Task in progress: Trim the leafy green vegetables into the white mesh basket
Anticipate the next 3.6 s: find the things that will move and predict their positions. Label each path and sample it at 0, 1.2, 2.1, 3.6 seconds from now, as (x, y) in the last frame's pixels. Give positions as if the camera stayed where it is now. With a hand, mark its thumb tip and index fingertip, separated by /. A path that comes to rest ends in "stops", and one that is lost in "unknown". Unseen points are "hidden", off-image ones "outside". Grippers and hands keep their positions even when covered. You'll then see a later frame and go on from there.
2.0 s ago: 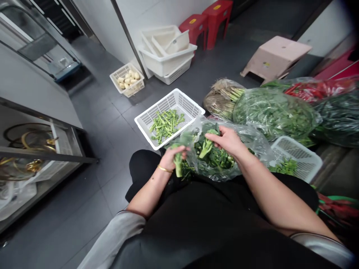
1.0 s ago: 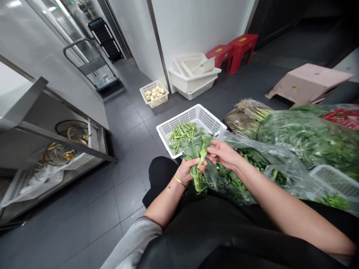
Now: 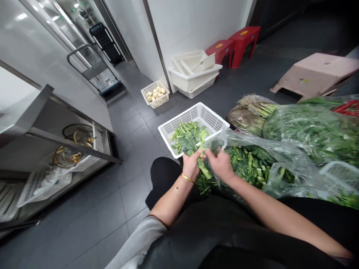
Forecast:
bunch of leafy green stalks: (191, 148) (187, 137) (209, 147) (204, 151)
left hand: (202, 148)/(199, 149) (192, 139)/(195, 137) (207, 157)/(203, 155) (204, 152)/(204, 159)
right hand: (205, 152)/(204, 156) (206, 166)/(202, 158) (209, 149)/(215, 160) (209, 148)/(212, 157)

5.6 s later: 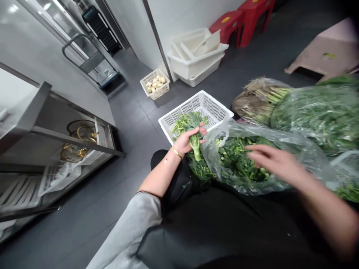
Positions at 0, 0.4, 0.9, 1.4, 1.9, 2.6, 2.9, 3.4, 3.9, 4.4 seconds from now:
bunch of leafy green stalks: (195, 136) (203, 137) (209, 138) (197, 143) (198, 140) hidden hidden hidden hidden hidden
bunch of leafy green stalks: hidden hidden hidden hidden hidden hidden hidden hidden (249, 153) (205, 151)
left hand: (200, 128)/(203, 127) (200, 144)/(205, 156) (204, 147)/(206, 153) (194, 146)/(193, 158) (194, 141)/(200, 154) (194, 118)/(193, 118) (213, 126)/(212, 125) (212, 137)/(213, 135) (227, 149)/(223, 157) (214, 156)/(214, 160)
right hand: (233, 156)/(232, 154) (198, 147)/(208, 153) (206, 148)/(213, 159) (204, 172)/(204, 165) (207, 144)/(207, 151) (242, 161)/(243, 166) (259, 160)/(281, 164) unknown

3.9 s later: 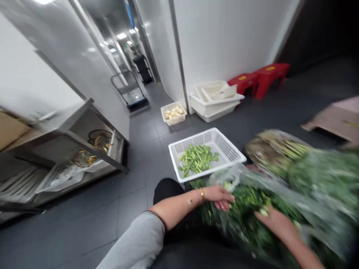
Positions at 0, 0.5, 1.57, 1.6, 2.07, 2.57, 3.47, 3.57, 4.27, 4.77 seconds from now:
bunch of leafy green stalks: (263, 211) (212, 195) (201, 180) (203, 180) (198, 175) (192, 170) (203, 179) (213, 179) (206, 176) (193, 173)
left hand: (237, 199)/(231, 206) (220, 204)/(220, 208) (206, 192)/(209, 192) (207, 194)/(210, 194) (206, 186)/(207, 188) (197, 176)/(197, 179) (214, 193)/(211, 195) (216, 197)/(212, 196) (210, 188)/(208, 191) (203, 184)/(202, 187)
right hand: (253, 209)/(254, 204) (238, 216)/(231, 205) (212, 202)/(214, 204) (214, 197)/(216, 200) (207, 196)/(214, 206) unknown

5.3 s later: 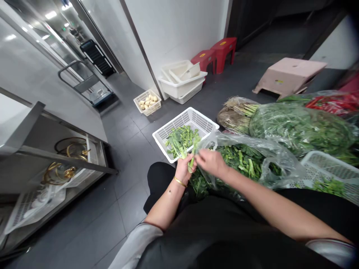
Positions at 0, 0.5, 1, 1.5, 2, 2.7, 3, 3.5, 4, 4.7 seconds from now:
bunch of leafy green stalks: (186, 148) (185, 147) (188, 147) (192, 143) (203, 143) (193, 147) (196, 156) (198, 156) (191, 149) (192, 154)
left hand: (193, 154)/(195, 158) (192, 152)/(193, 157) (195, 149)/(195, 154) (193, 150)/(196, 155) (202, 156)/(201, 158) (197, 156)/(195, 160) (196, 155)/(199, 160) (194, 158)/(198, 170) (186, 152)/(190, 160) (194, 153)/(196, 157)
right hand: (194, 159)/(201, 164) (195, 165)/(199, 169) (196, 154)/(200, 159) (206, 175)/(205, 168) (201, 152)/(207, 157) (196, 162)/(199, 164) (197, 157)/(201, 162) (193, 157)/(196, 160) (196, 166)/(195, 167) (197, 172)/(200, 172)

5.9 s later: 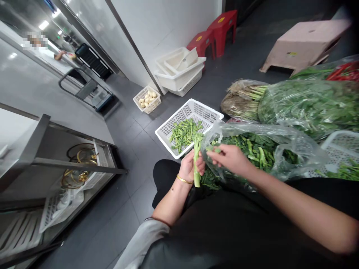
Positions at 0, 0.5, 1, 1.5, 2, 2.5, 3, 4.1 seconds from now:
bunch of leafy green stalks: hidden hidden hidden hidden hidden (254, 138) (238, 143) (223, 146)
left hand: (198, 150)/(202, 154) (195, 143)/(196, 148) (198, 132)/(201, 134) (216, 146)/(218, 145) (216, 145)/(217, 145) (229, 154)/(227, 158) (236, 147)/(245, 159) (228, 163)/(233, 157)
right hand: (205, 158)/(209, 162) (223, 158)/(220, 157) unknown

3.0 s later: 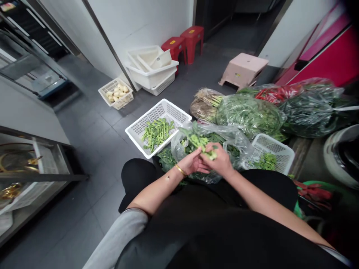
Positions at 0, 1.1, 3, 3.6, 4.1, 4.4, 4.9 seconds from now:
bunch of leafy green stalks: (201, 144) (189, 147) (152, 153) (152, 148) (158, 154) (152, 154) (156, 151)
left hand: (199, 148)/(206, 158) (192, 162)/(197, 156) (161, 163)/(156, 162) (158, 156)/(160, 157) (166, 163)/(160, 161) (156, 157)/(161, 158) (160, 152)/(161, 154)
right hand: (203, 154)/(205, 151) (190, 149)/(199, 151) (161, 146)/(167, 150) (161, 156)/(166, 160) (163, 143)/(172, 151) (170, 168)/(172, 168) (169, 168)/(175, 171)

